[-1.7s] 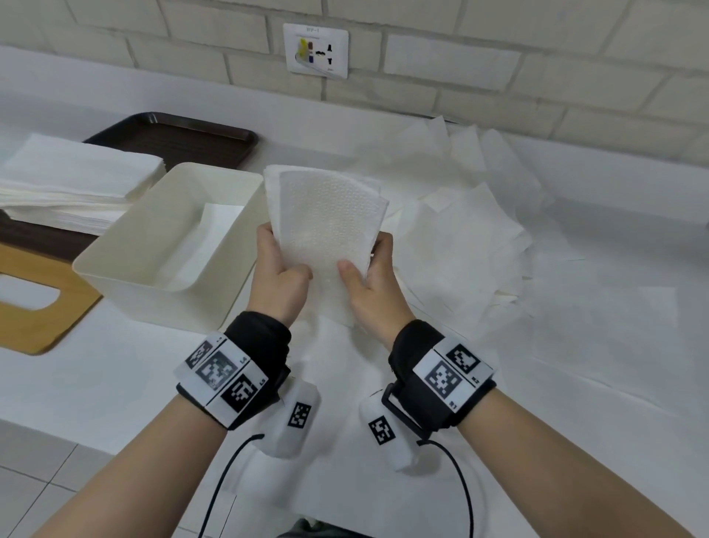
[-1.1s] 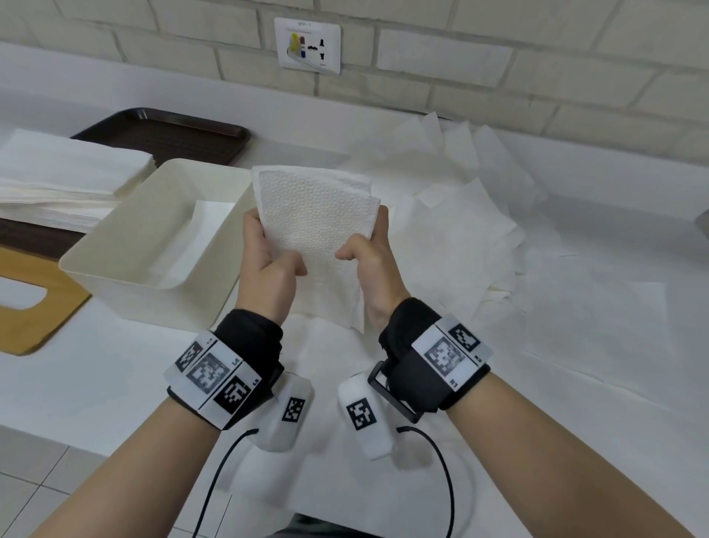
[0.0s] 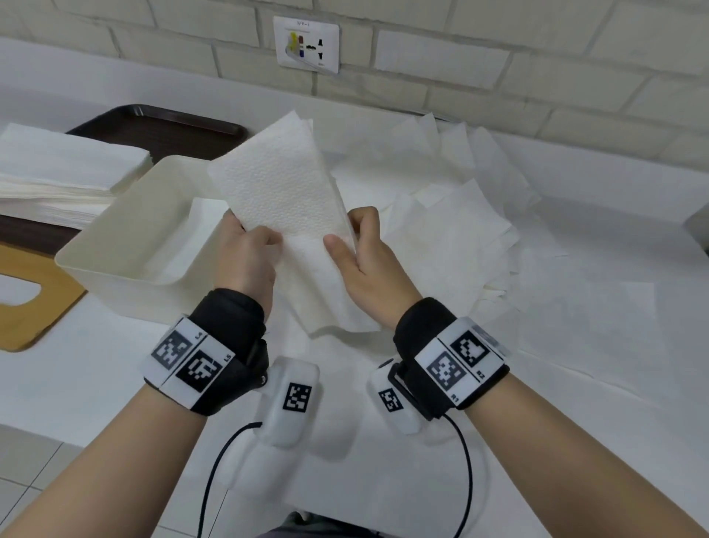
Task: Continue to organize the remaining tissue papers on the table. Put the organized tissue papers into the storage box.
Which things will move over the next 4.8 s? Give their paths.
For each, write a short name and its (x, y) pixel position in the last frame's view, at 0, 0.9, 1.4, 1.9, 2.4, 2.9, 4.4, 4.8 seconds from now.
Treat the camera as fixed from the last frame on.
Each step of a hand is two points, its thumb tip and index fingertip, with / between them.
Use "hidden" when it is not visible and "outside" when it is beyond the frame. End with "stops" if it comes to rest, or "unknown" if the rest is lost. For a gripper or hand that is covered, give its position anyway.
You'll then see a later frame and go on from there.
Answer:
stack of white tissue papers: (296, 222) (321, 265) (313, 270) (319, 252) (301, 210) (299, 206) (194, 248) (196, 245)
left hand: (276, 234)/(275, 212) (275, 258)/(259, 235) (271, 277)/(263, 247) (279, 246)/(241, 239) (277, 228)/(259, 199) (271, 206)/(264, 194) (150, 278)/(160, 250) (146, 277)/(161, 253)
right hand: (322, 230)/(339, 225) (378, 241)/(344, 228) (362, 261)/(341, 238) (360, 237)/(347, 228) (325, 233)/(327, 208) (326, 215)/(327, 195) (220, 211)/(212, 209) (228, 203)/(220, 206)

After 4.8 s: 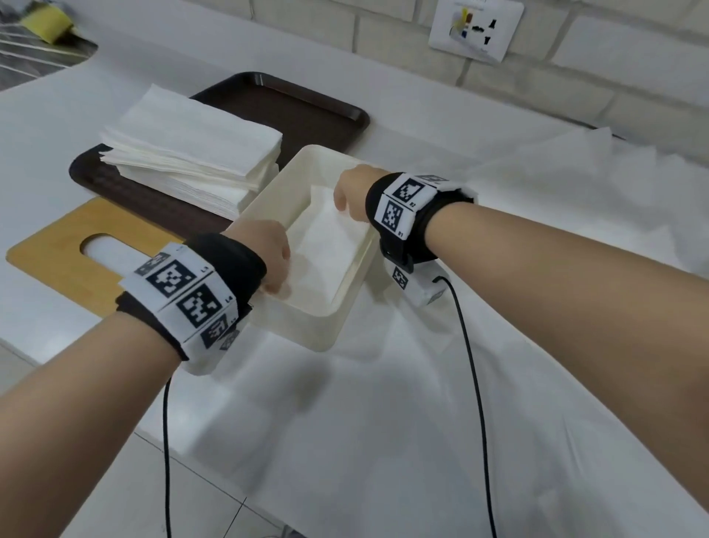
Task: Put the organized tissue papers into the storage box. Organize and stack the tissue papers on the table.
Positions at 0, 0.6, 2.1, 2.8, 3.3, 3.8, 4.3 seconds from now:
stack of white tissue papers: hidden hidden hidden (526, 268) (549, 229) (559, 269) (574, 270)
white tissue sheet: hidden hidden hidden (652, 525) (652, 525) (637, 500) (698, 416)
left hand: (275, 283)/(287, 254) (272, 286)/(282, 264) (439, 325)/(432, 298) (555, 237)/(517, 240) (533, 213)/(533, 194) (532, 258)/(556, 236) (527, 287)/(554, 196)
right hand: (360, 206)/(345, 205) (356, 218)/(353, 217) (461, 335)/(447, 326) (555, 248)/(543, 249) (631, 287)/(638, 251) (590, 480)/(567, 431) (696, 342)/(695, 341)

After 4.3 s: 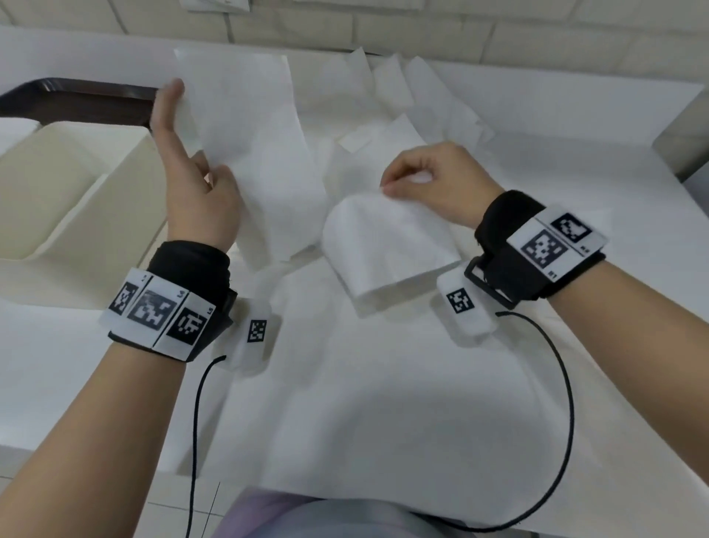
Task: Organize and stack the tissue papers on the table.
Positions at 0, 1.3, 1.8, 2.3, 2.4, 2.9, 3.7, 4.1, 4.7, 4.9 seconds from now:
stack of white tissue papers: (255, 155) (365, 147) (353, 187) (371, 190) (373, 190) (341, 180) (444, 112) (429, 140) (416, 143) (397, 156)
white tissue sheet: hidden hidden (556, 219) (556, 219) (553, 211) (518, 92) hidden hidden hidden hidden
left hand: (216, 180)/(184, 90) (331, 86)/(328, 132) (316, 118)/(323, 155) (356, 127)/(321, 178) (357, 134)/(350, 171) (313, 152)/(344, 126) (396, 90)/(441, 100) (397, 90)/(431, 101) (395, 98)/(411, 96) (365, 112)/(358, 71)
right hand: (381, 189)/(379, 188) (477, 209)/(483, 206) (458, 255)/(460, 225) (480, 252)/(471, 227) (484, 242)/(484, 239) (535, 79)/(529, 65) (473, 109)/(417, 96) (448, 85)/(424, 85) (436, 105)/(455, 82) (412, 130)/(440, 101)

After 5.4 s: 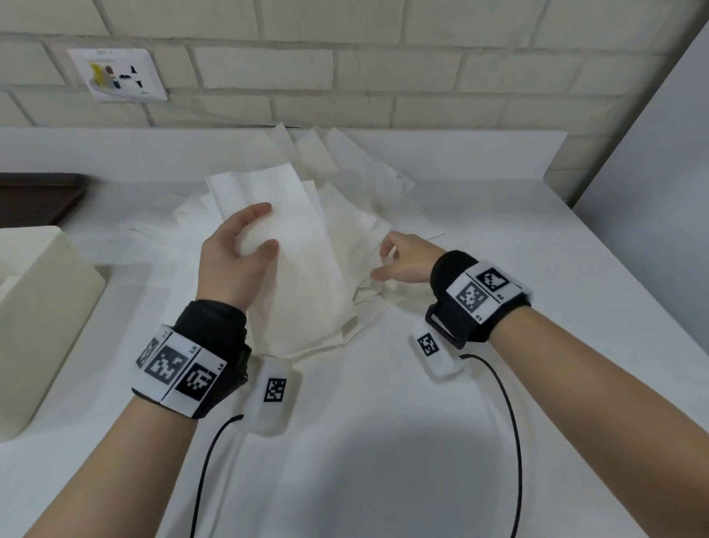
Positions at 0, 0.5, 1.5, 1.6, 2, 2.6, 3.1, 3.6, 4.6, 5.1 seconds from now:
stack of white tissue papers: (288, 258) (257, 262) (249, 233) (242, 217) (312, 250) (326, 231) (381, 213) (451, 180) (462, 243) (463, 237)
white tissue sheet: hidden (391, 230) (366, 183) (360, 215) (335, 249) hidden hidden hidden hidden hidden
left hand: (275, 240)/(273, 204) (226, 248)/(235, 208) (234, 230)/(241, 181) (230, 203)/(233, 165) (322, 211)/(335, 221) (310, 210)/(269, 150) (371, 221)/(353, 183) (423, 236)/(420, 199) (433, 266)/(427, 220) (442, 261)/(432, 208)
right hand: (368, 273)/(381, 256) (351, 228)/(378, 216) (369, 116)/(368, 133) (339, 144)/(342, 160) (319, 173)/(315, 181) (341, 197)/(346, 185) (412, 209)/(410, 188) (471, 216)/(478, 196) (479, 253)/(493, 233) (482, 235)/(501, 220)

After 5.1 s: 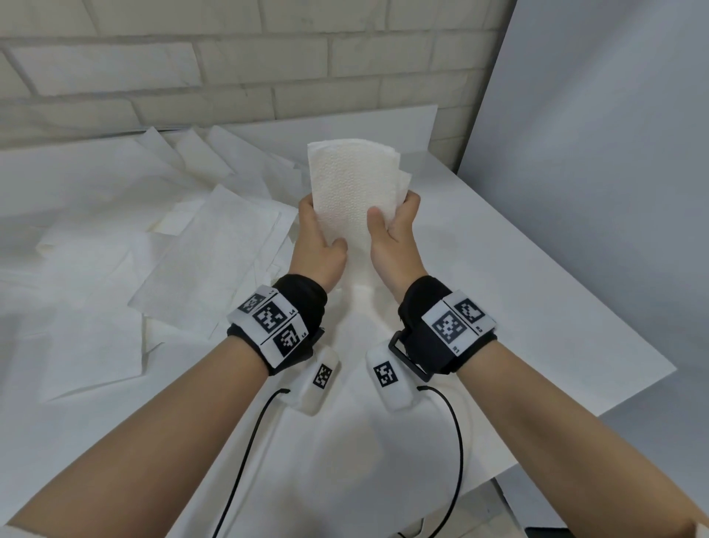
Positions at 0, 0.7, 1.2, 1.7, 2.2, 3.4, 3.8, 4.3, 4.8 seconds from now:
stack of white tissue papers: (356, 213) (351, 217) (362, 196) (368, 203) (366, 217) (366, 242) (289, 233) (137, 278) outside
left hand: (343, 239)/(322, 191) (329, 220)/(314, 168) (336, 222)/(326, 188) (339, 236)/(333, 196) (338, 236)/(326, 194) (323, 227)/(291, 220) (263, 233)/(254, 219) (119, 278)/(115, 257) outside
right hand: (371, 208)/(383, 191) (372, 186)/(384, 162) (378, 213)/(387, 187) (383, 232)/(397, 203) (392, 225)/(392, 207) (389, 226)/(381, 218) (314, 234)/(310, 207) (161, 223)/(137, 148) outside

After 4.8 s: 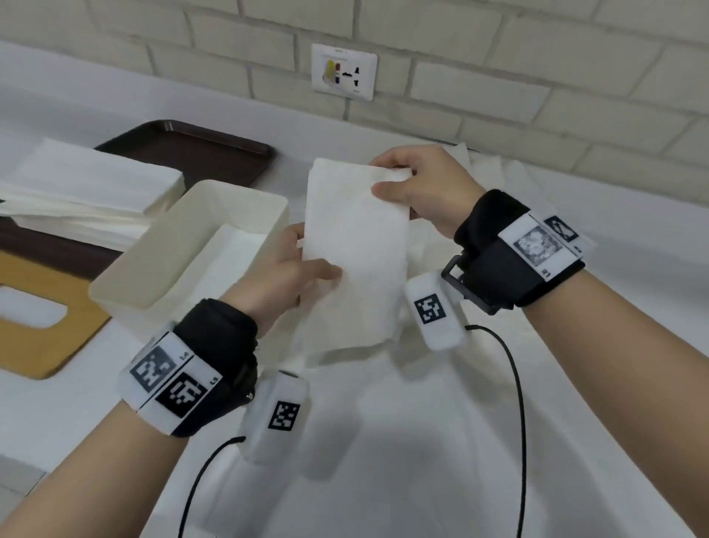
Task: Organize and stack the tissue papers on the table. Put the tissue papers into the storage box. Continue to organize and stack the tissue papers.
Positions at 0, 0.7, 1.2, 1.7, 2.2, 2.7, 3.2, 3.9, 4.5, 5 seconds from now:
stack of white tissue papers: (354, 255) (216, 248) (228, 274) stops
thin stack of white tissue papers: hidden hidden hidden hidden (366, 302) (409, 277) (444, 253) (396, 273) (417, 256) (493, 289)
white tissue sheet: hidden hidden hidden hidden hidden hidden hidden (446, 272) (523, 234) hidden
left hand: (346, 272)/(332, 229) (167, 288)/(191, 263) (184, 301)/(192, 299) (208, 259)/(203, 265) (349, 270)/(346, 281) (382, 273)/(376, 270) (423, 212)/(420, 212) (359, 233)/(373, 240) (377, 219)/(375, 189) (451, 230)/(453, 235)
right hand: (376, 187)/(363, 174) (245, 186)/(229, 195) (261, 241)/(255, 247) (264, 190)/(261, 192) (393, 327)/(384, 309) (418, 277)/(418, 278) (469, 239)/(472, 235) (442, 281)/(429, 284) (575, 166)/(578, 183) (511, 211)/(528, 234)

